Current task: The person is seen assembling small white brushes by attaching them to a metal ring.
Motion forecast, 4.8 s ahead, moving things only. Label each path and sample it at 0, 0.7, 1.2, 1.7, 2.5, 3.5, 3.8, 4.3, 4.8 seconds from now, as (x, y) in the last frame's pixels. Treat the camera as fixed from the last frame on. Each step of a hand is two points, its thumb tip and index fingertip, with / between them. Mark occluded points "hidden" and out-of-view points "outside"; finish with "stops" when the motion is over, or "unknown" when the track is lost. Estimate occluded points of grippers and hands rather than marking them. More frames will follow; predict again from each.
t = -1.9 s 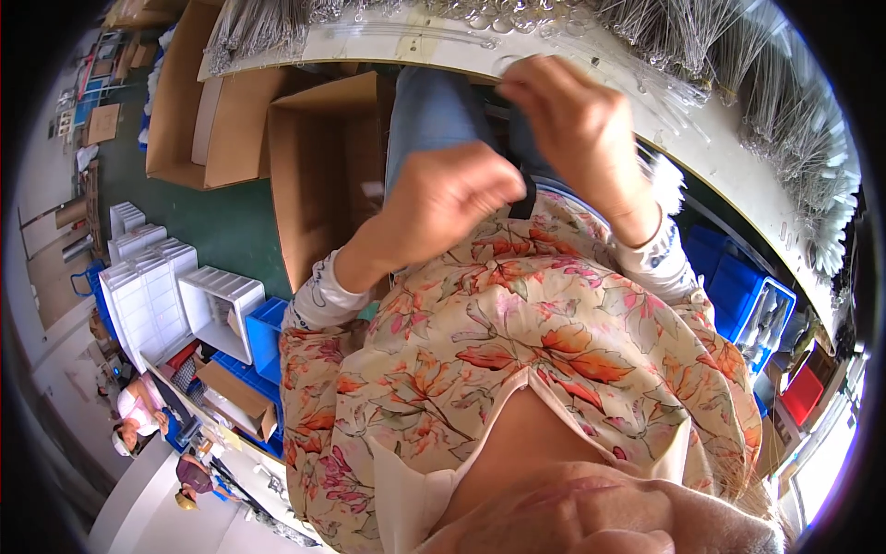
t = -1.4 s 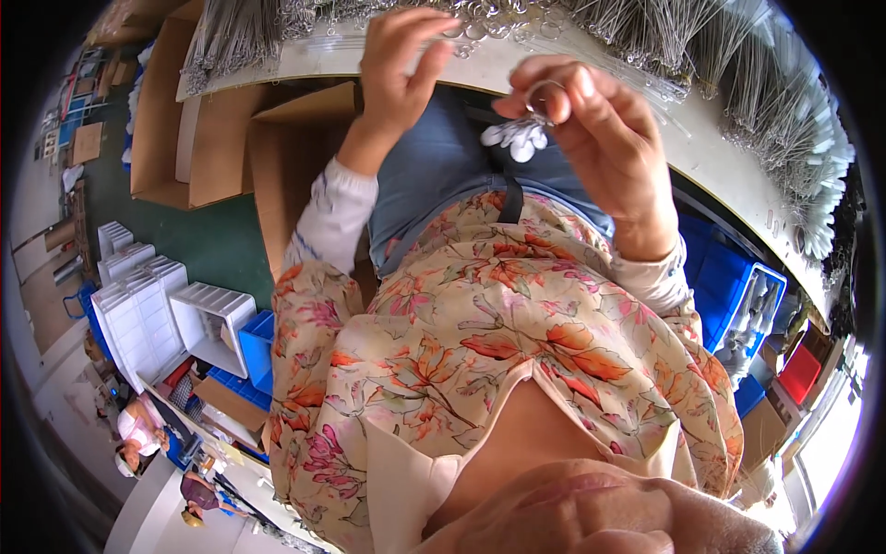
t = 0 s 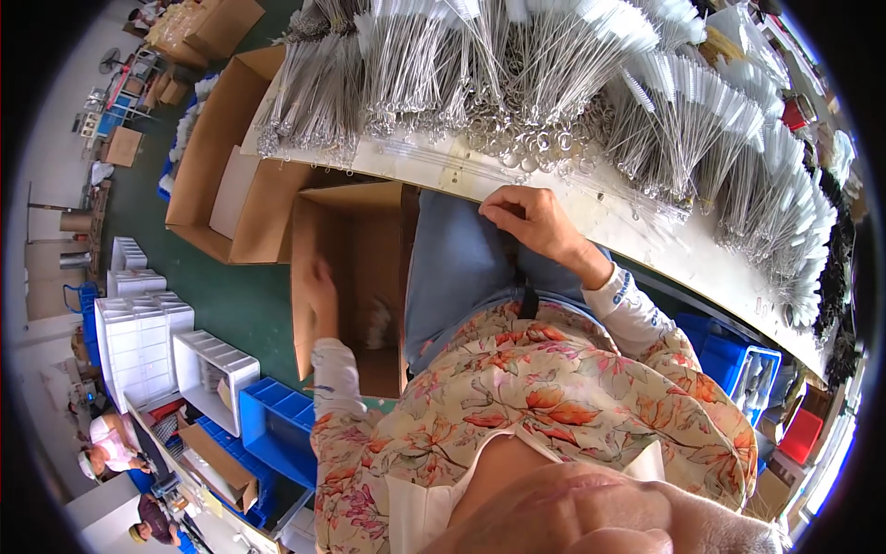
bunch of white brushes on a metal ring: hidden hidden hidden hidden outside (342, 271) (345, 264) stops
single thick white brush: hidden hidden hidden (525, 99) (578, 124) stops
left hand: (322, 262)/(321, 259) (468, 93)/(467, 79) (470, 70)/(460, 69) outside unknown
right hand: (492, 212)/(489, 207) (471, 224)/(470, 217) (483, 99)/(487, 99) (474, 60)/(484, 61) outside (354, 305)/(346, 308) (359, 294)/(356, 290) (363, 292)/(363, 287) (365, 286)/(366, 282)

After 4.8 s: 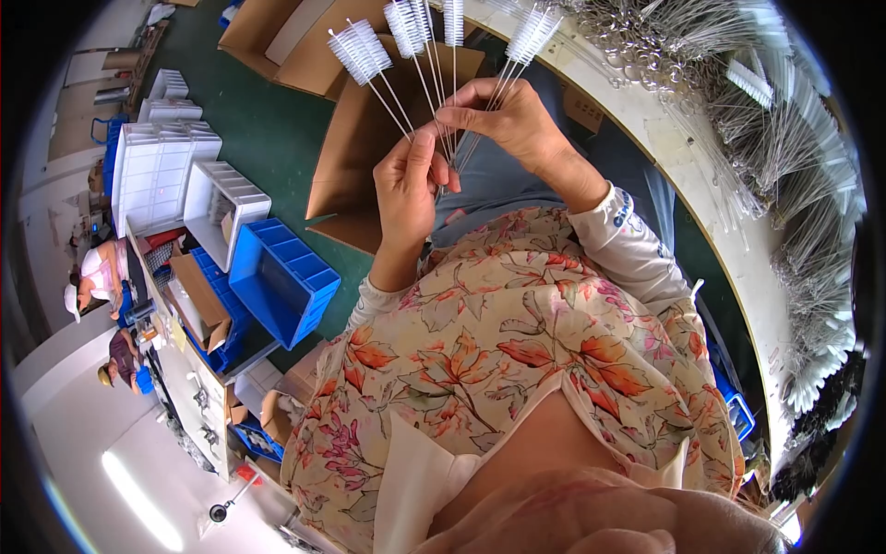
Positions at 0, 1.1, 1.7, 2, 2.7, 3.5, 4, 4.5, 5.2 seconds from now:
bunch of white brushes on a metal ring: (435, 83) (425, 89) (396, 92) (323, 107) (390, 182) (465, 110) (372, 81) (428, 109) (439, 121)
single thin white brush: hidden hidden hidden hidden (424, 84) (445, 152) (344, 108) stops
metal pin with a looped end: hidden hidden hidden hidden hidden hidden hidden (515, 71) (485, 58)
left hand: (422, 133)/(451, 130) (454, 142)/(457, 144) (424, 126)/(432, 130) (337, 121)/(349, 120) (369, 186)/(384, 176) (372, 83)/(376, 74) (299, 63)/(299, 62) (379, 70)/(382, 65) (416, 82)/(420, 68)
right hand: (445, 114)/(445, 113) (453, 107)/(446, 97) (452, 103)/(444, 98) (426, 160)/(428, 192) (409, 145)/(409, 144) (607, 100)/(609, 87) (681, 124)/(678, 118) (510, 110)/(497, 85) (445, 103)/(444, 95)

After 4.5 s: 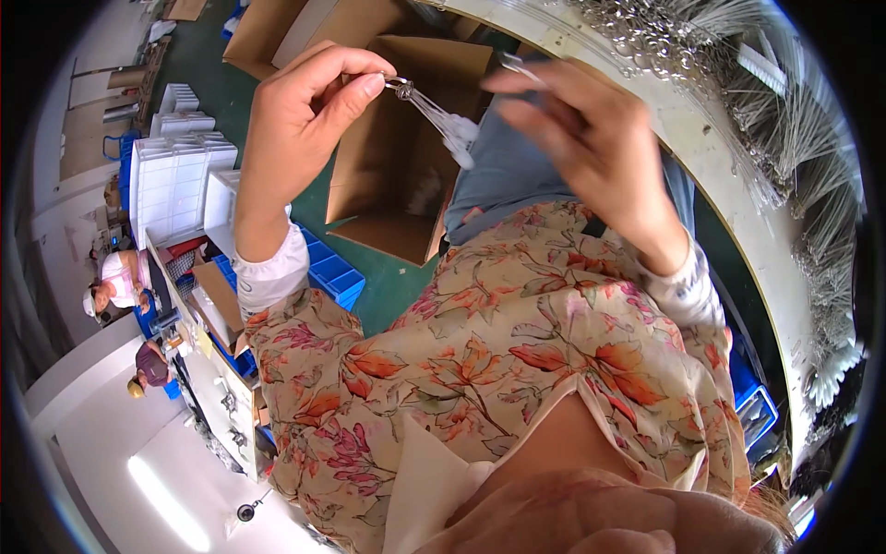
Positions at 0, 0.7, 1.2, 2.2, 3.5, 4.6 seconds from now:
bunch of white brushes on a metal ring: (433, 115) (445, 127) (492, 150) (497, 151) (466, 118) (498, 130)
metal pin with a looped end: (521, 69) (488, 58) (495, 52) (508, 74) (511, 49) hidden
left hand: (378, 78)/(381, 72) (417, 89)/(420, 74) (429, 108)/(440, 123) (402, 93)/(418, 80) (430, 72)/(431, 58) (450, 69)/(454, 57)
right hand: (518, 111)/(503, 85) (450, 108)/(449, 99) (464, 92)/(455, 96) (471, 125)/(462, 110) (491, 75)/(473, 34) (495, 101)/(484, 76)

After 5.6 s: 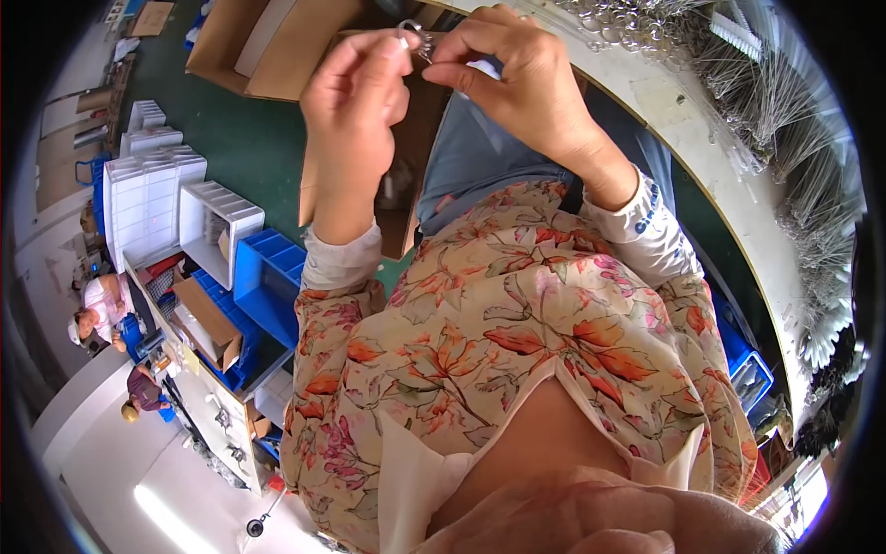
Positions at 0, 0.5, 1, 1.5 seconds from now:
bunch of white brushes on a metal ring: (464, 66) (569, 100) (602, 124) (596, 113)
left hand: (386, 45)/(405, 36) (353, 66)/(374, 71) (424, 103)/(429, 118) (452, 103)/(454, 111)
right hand: (436, 62)/(444, 56) (415, 93)/(423, 66) (463, 123)/(466, 103) (471, 87)/(465, 75)

